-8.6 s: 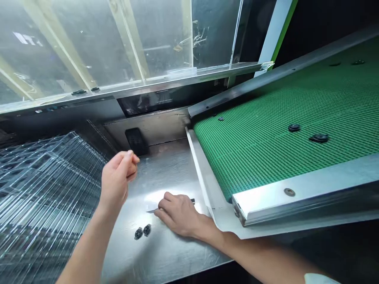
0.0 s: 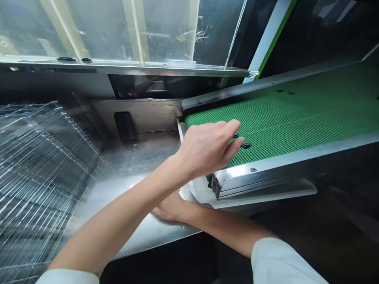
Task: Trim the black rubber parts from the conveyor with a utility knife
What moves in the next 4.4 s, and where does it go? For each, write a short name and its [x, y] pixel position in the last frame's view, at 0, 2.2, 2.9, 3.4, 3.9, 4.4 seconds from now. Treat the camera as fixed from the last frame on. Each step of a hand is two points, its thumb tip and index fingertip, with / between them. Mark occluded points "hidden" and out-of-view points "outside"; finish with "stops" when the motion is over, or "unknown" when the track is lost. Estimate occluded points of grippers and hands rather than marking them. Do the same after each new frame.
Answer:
utility knife: hidden [153, 196] [151, 196] [157, 197] [151, 188] [140, 160]
black rubber part: [246, 144] hidden hidden [146, 232] [117, 213] [121, 159]

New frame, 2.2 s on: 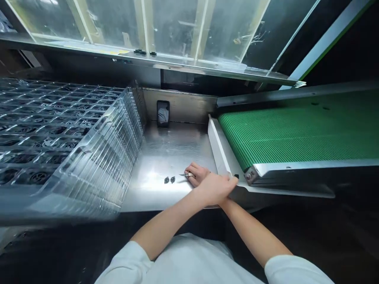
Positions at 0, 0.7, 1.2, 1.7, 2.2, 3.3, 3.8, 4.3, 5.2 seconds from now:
utility knife: [189, 175] [189, 175] [193, 177] [192, 168] [191, 145] [198, 150] [196, 151] [194, 151] [185, 149]
black rubber part: hidden hidden [197, 197] [184, 179] [178, 142] [185, 147] [181, 147] [183, 148] [180, 144]
right hand: [188, 174]/[185, 174] [189, 174]/[185, 173] [185, 177]/[183, 174] [191, 169]/[188, 167] [182, 144]/[180, 144] [189, 147]/[188, 149] unknown

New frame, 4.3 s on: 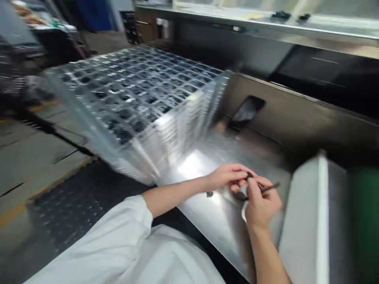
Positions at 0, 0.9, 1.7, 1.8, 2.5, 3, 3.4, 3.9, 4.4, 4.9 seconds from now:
utility knife: [264, 190] [250, 179] [250, 180] [250, 180] [251, 181] [257, 188] [266, 189] [245, 183] [257, 187] [263, 189]
black rubber part: [249, 176] [249, 171] [249, 171] [249, 171] [248, 170] [249, 176] [241, 173] [239, 170] [235, 174] [235, 181]
left hand: [253, 178]/[257, 179] [249, 170]/[252, 169] [249, 170]/[254, 170] [249, 170]/[253, 170] [250, 169]/[253, 170] [252, 174]/[253, 174] [249, 170]/[246, 169] [241, 165]/[242, 165] [243, 169]/[243, 170] [251, 174]/[253, 177]
right hand: [251, 180]/[250, 184] [252, 180]/[246, 182] [251, 180]/[245, 183] [250, 180]/[244, 183] [252, 180]/[246, 182] [252, 179]/[248, 180] [262, 181]/[252, 182] [239, 177]/[242, 171] [249, 178]/[249, 175] [252, 179]/[257, 173]

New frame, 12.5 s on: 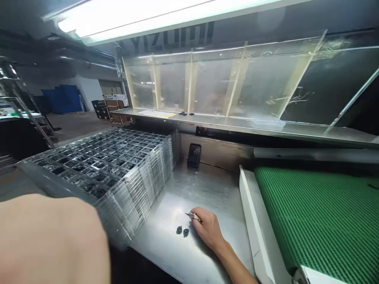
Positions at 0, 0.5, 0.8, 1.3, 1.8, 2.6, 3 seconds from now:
utility knife: [195, 217] [196, 218] [196, 218] [202, 212] [201, 214] [200, 214] [211, 208]
black rubber part: [179, 230] [179, 230] [179, 230] [179, 230] hidden hidden [187, 202]
black rubber part: [186, 233] [186, 233] [186, 233] [186, 233] [186, 233] [188, 209] [190, 197]
right hand: [195, 217]/[190, 218] [197, 220]/[191, 220] [197, 219]/[192, 220] [200, 210]/[196, 213] [200, 213]/[195, 214] [194, 212]/[194, 209] [204, 202]/[203, 201]

